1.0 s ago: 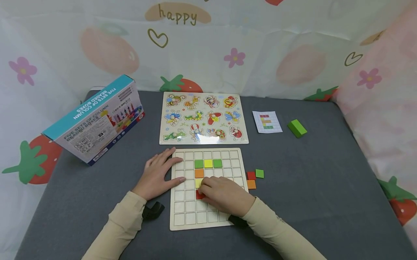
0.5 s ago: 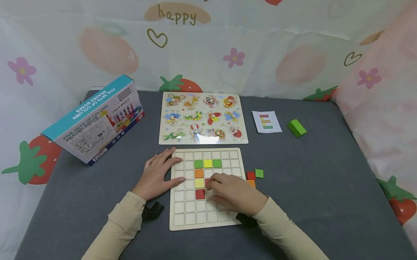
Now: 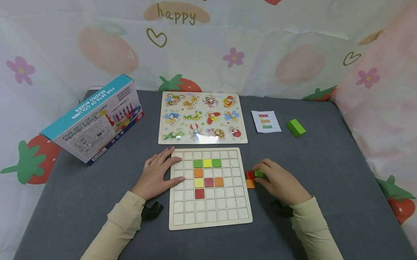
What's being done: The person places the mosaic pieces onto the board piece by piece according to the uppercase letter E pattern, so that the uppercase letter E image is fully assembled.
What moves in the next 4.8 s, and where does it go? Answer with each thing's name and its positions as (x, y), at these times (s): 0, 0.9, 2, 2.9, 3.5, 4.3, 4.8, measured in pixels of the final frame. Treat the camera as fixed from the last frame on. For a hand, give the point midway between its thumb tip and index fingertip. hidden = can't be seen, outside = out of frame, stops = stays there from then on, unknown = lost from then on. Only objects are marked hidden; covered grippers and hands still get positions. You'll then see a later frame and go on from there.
green square mosaic tile: (259, 173) (258, 169) (208, 198) (200, 205) stops
right hand: (248, 174) (253, 169) (208, 196) (199, 202) (198, 203) (244, 180) (246, 178)

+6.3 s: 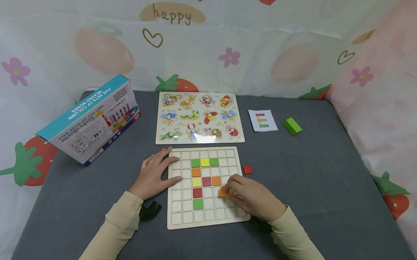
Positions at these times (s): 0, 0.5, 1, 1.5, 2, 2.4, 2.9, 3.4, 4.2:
orange square mosaic tile: (224, 191) (210, 202) stops
red square mosaic tile: (248, 170) (248, 170) (248, 170) (248, 170) (247, 170) (247, 170) (248, 169) (238, 177) (220, 201)
right hand: (223, 192) (209, 201) (207, 201) (207, 201) (229, 179) (242, 169) (242, 168) (234, 179) (218, 200)

